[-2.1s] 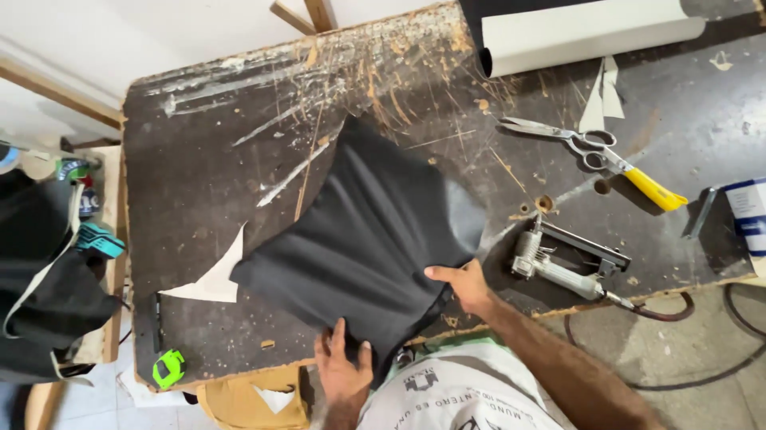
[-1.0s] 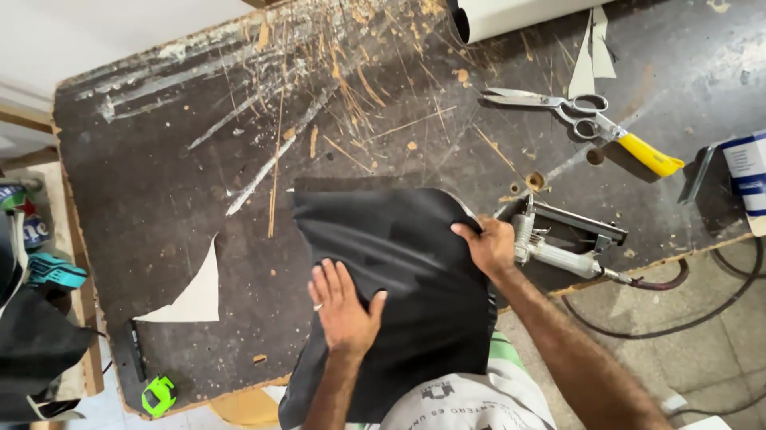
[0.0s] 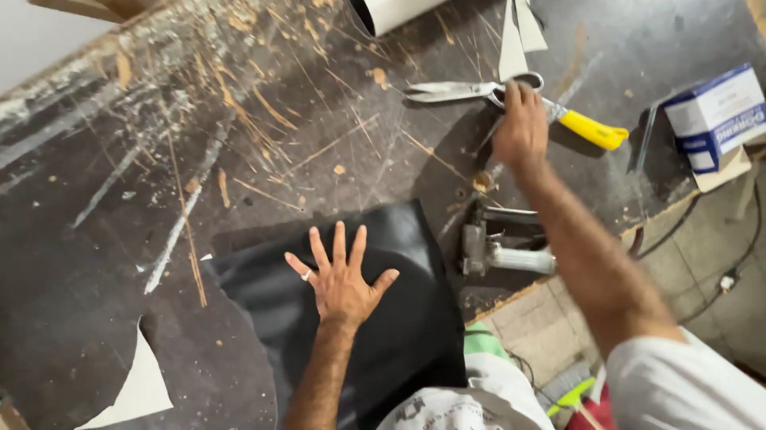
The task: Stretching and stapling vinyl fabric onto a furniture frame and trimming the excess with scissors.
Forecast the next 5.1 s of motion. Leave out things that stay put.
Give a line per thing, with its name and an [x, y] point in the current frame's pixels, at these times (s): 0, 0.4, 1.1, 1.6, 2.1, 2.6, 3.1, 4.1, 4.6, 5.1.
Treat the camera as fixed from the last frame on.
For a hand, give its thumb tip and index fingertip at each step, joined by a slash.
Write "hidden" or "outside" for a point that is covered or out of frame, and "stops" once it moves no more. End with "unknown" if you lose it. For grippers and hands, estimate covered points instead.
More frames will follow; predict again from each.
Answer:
black vinyl-covered seat panel: [347, 320] [352, 305] [334, 344] [329, 359] [338, 363] [335, 363] [332, 355] [328, 351] [327, 359] [318, 361]
large metal scissors: [485, 91] [488, 106] [436, 360] outside [408, 414] [415, 397] [421, 386] [425, 377] [419, 364] [412, 343]
left hand: [392, 274]/[362, 229] [397, 274]/[362, 230] [397, 339]/[404, 286] [406, 353]/[407, 303] [411, 353]/[397, 297] [416, 364]/[373, 298] [406, 368]/[378, 302] [403, 381]/[392, 313] [406, 376]/[389, 311] [380, 315]/[359, 250]
right hand: [506, 116]/[501, 103] [503, 145]/[505, 142] [411, 413]/[415, 403] outside outside outside/[416, 429] [411, 425]/[424, 421] [414, 418]/[425, 412] [408, 401]/[417, 395] [407, 385]/[416, 376]

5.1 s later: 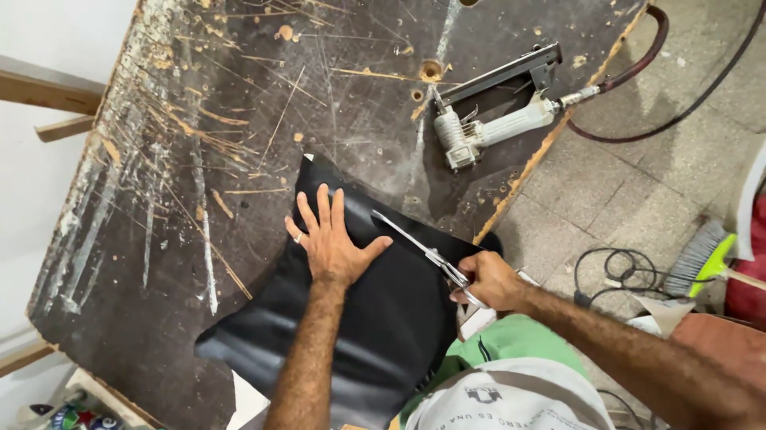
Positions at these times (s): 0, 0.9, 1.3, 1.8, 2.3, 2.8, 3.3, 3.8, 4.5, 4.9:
black vinyl-covered seat panel: [347, 305] [340, 302] [339, 306] [337, 304] [336, 304] [338, 304] [329, 304] [318, 282] [318, 290] [323, 287]
large metal scissors: [436, 257] [405, 227] [388, 214] [354, 193] [342, 187] [327, 174] [403, 204] [466, 256] [488, 303] [458, 339]
left hand: [388, 243]/[339, 192] [390, 242]/[331, 191] [390, 242]/[329, 193] [388, 240]/[328, 192] [390, 242]/[327, 191] [391, 244]/[327, 192] [381, 233]/[319, 185] [350, 215]/[298, 191] [354, 360]/[327, 372] [378, 365]/[372, 355]
right hand: [455, 300]/[463, 289] [417, 271]/[438, 261] [398, 253]/[417, 241] [379, 231]/[387, 224] [366, 220]/[375, 212] [354, 201]/[357, 196] [411, 255]/[433, 251] [481, 304]/[497, 302] [540, 342]/[545, 329] [497, 340]/[516, 343]

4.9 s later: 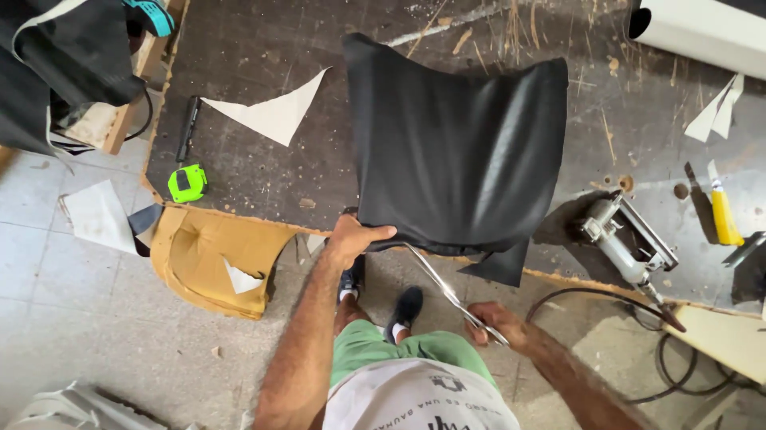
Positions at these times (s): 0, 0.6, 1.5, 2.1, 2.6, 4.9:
large metal scissors: [448, 290] [415, 265] [388, 242] [372, 202] [364, 177] [346, 71]
narrow black vinyl strip: hidden hidden [359, 217] [350, 215] [340, 208] hidden
left hand: [395, 231]/[385, 224] [388, 234]/[384, 224] [368, 227]/[366, 226] [353, 230]/[355, 233] [336, 238]/[336, 240] unknown
right hand: [475, 320]/[477, 336] [421, 314]/[438, 312] [379, 285]/[399, 287] [357, 236]/[377, 248] [345, 212]/[359, 218] [330, 112]/[346, 129]

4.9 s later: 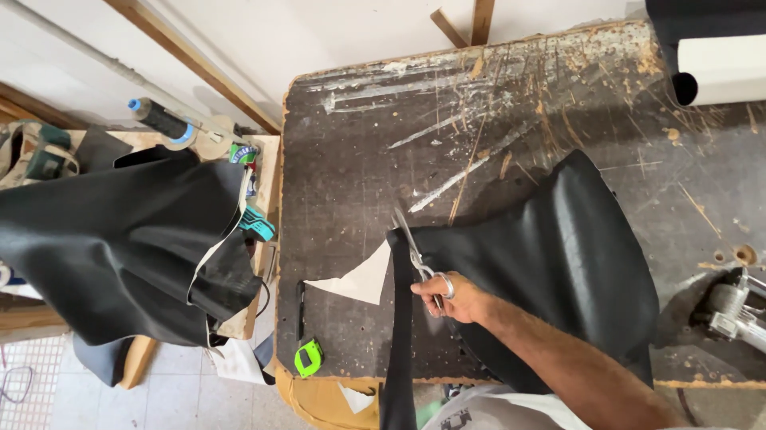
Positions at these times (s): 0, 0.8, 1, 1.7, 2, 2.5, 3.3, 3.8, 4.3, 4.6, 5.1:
black vinyl-covered seat panel: hidden [547, 289] [535, 281] [487, 293] [523, 279] [548, 332] [551, 347] [545, 347] [544, 354] [537, 361] [534, 353]
large metal scissors: [416, 257] [689, 185] [703, 195] stops
right hand: [410, 284]/[427, 294] [678, 207]/[704, 218] [642, 235]/[648, 235] [534, 380]/[540, 365] [529, 392]/[530, 374] [759, 406]/[753, 396] outside/[708, 415] outside outside outside/[701, 422] [666, 369]/[654, 374]

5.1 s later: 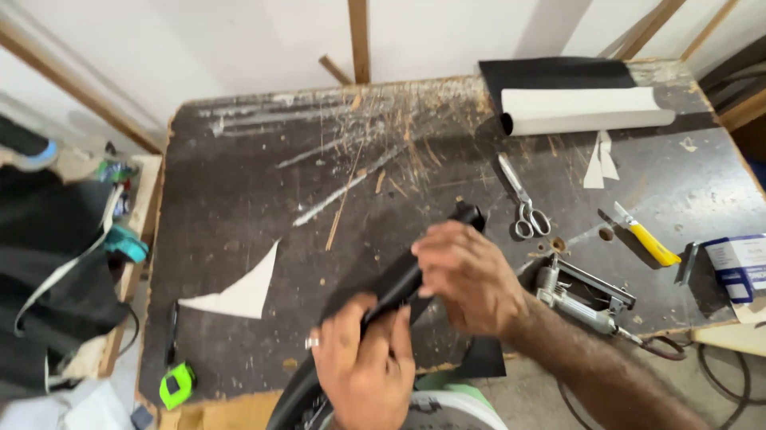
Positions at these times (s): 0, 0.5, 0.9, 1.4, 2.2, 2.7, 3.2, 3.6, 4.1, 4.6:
black vinyl-covered seat panel: [377, 320] [407, 283] [388, 297] [355, 357] [350, 368] [354, 365] [372, 324] [430, 300] [438, 304] [404, 321]
pneumatic staple gun: [580, 299] [580, 299] [560, 296] [554, 297] [548, 297] [554, 304] [551, 280] [573, 280] stops
left hand: [406, 312]/[391, 321] [390, 293]/[361, 302] [402, 288]/[381, 278] [401, 316]/[386, 302] [405, 340]/[393, 298] [400, 335]/[392, 296] [385, 307]/[382, 274] [476, 257]/[470, 238] [498, 236]/[498, 242] [468, 244]/[470, 248]
right hand: [430, 284]/[425, 291] [485, 266]/[487, 250] [567, 322]/[569, 288] [584, 338]/[594, 337] [573, 334]/[595, 327] [577, 356]/[599, 336] [548, 308]/[537, 276] [494, 253]/[498, 229] [507, 230]/[497, 236] [497, 238]/[488, 226]

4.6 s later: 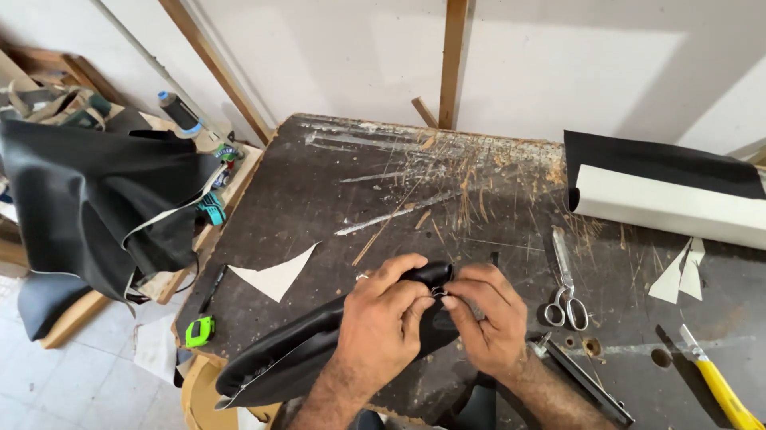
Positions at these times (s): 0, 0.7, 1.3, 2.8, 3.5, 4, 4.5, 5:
black vinyl-covered seat panel: [335, 340] [336, 343] [337, 342] [429, 336] [434, 338] [440, 352] [429, 353] [433, 355]
pneumatic staple gun: [574, 380] [574, 380] [574, 380] [558, 390] [547, 387] [546, 379] [545, 383] [564, 404]
left hand: [424, 295]/[424, 300] [408, 317]/[414, 303] [418, 307]/[409, 314] [468, 309]/[480, 272] [468, 320]/[483, 275] [470, 329]/[490, 275] [473, 328]/[492, 275] [467, 343]/[516, 280]
right hand: [449, 299]/[448, 286] [451, 293]/[443, 293] [451, 291]/[447, 293] [545, 403]/[549, 364] outside/[583, 399] [557, 401]/[558, 397] outside/[592, 405] outside/[626, 400]

